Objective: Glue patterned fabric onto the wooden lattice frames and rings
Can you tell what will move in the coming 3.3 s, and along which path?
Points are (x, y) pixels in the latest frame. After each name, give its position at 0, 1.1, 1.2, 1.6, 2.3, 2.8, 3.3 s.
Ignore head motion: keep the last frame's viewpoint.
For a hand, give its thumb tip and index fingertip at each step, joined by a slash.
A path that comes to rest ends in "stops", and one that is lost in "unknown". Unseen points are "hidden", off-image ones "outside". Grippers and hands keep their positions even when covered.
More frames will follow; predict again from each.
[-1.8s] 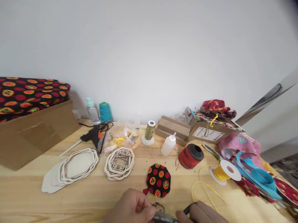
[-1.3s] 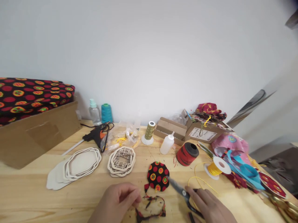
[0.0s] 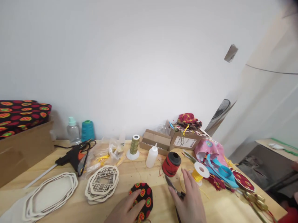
black scissors: (176, 192) (181, 204) stops
right hand: (174, 185)/(181, 170) (161, 200)/(155, 196) (165, 196)/(161, 190) (150, 175)/(153, 178) (154, 170)/(155, 170) (164, 175)/(168, 179) (166, 173)/(165, 175)

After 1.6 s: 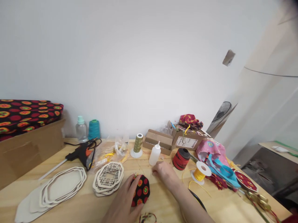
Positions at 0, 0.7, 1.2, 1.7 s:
right hand: (152, 171)/(155, 174) (156, 167)/(157, 168) (166, 172)/(170, 176) (168, 170)/(167, 172)

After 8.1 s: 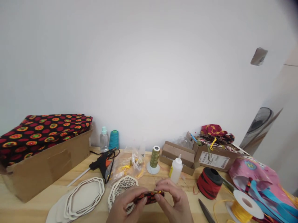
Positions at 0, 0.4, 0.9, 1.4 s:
right hand: (158, 195)/(155, 193) (154, 201)/(150, 200) (155, 201)/(151, 201) (159, 200)/(152, 202)

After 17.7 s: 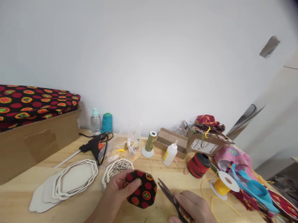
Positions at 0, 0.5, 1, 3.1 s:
fabric-covered octagonal panel: (141, 189) (142, 190) (143, 192) (144, 197)
left hand: (142, 180)/(141, 177) (144, 183)/(144, 181) (145, 184)/(144, 182) (146, 187)/(146, 185)
right hand: (170, 222)/(171, 202) outside/(171, 207) outside/(171, 211) unknown

